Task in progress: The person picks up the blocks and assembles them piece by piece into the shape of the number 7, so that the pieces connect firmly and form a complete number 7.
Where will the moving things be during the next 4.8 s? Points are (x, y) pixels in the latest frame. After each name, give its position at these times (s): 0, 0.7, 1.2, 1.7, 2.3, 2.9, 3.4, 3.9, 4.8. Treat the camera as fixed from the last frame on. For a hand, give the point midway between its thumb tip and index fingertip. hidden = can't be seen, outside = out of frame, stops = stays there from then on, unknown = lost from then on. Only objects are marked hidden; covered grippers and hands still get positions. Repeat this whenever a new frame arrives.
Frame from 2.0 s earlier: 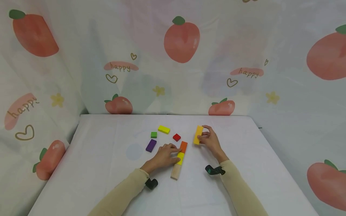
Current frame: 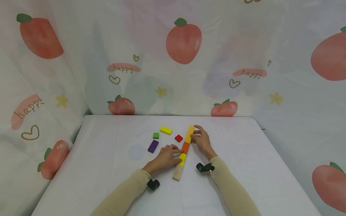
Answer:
left hand: (189, 155) (189, 155) (189, 155) (189, 154) (189, 156) (189, 157) (190, 155) (192, 148) unknown

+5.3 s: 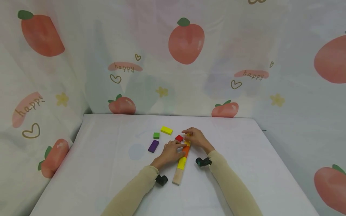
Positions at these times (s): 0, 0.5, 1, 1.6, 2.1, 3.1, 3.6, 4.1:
small red square block: (179, 139) (179, 138) (179, 138) (181, 132) (184, 131) (190, 129) (192, 129) (193, 128)
right hand: (189, 135) (187, 136) (187, 137) (189, 133) (192, 131) (197, 129) (199, 128) (200, 128)

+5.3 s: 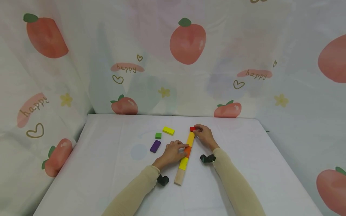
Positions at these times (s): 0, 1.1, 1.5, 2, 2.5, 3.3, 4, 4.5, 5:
left hand: (194, 149) (194, 149) (194, 149) (194, 149) (194, 149) (193, 149) (182, 147) (171, 144) (162, 142)

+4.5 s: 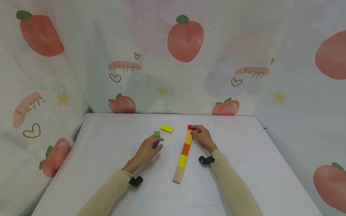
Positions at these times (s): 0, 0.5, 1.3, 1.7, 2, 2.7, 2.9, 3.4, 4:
purple rectangular block: (155, 145) (155, 145) (154, 144) (153, 144) (153, 145) (153, 144) (154, 142) (157, 141) (165, 140)
left hand: (170, 143) (161, 141) (161, 145) (159, 145) (160, 145) (161, 144) (161, 142) (164, 141) (172, 140)

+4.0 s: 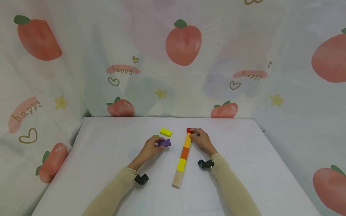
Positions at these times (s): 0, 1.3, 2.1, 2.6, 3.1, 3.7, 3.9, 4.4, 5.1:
purple rectangular block: (164, 143) (175, 140) (177, 135) (178, 132) (179, 132) (181, 132) stops
left hand: (171, 143) (182, 139) (184, 135) (184, 132) (185, 131) stops

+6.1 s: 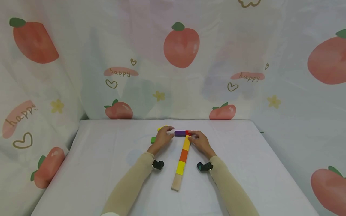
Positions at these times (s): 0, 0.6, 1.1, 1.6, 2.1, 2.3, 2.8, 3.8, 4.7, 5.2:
left hand: (180, 131) (175, 127) (169, 128) (167, 129) (167, 130) (167, 130) (166, 132) (166, 132) (165, 131) (168, 131)

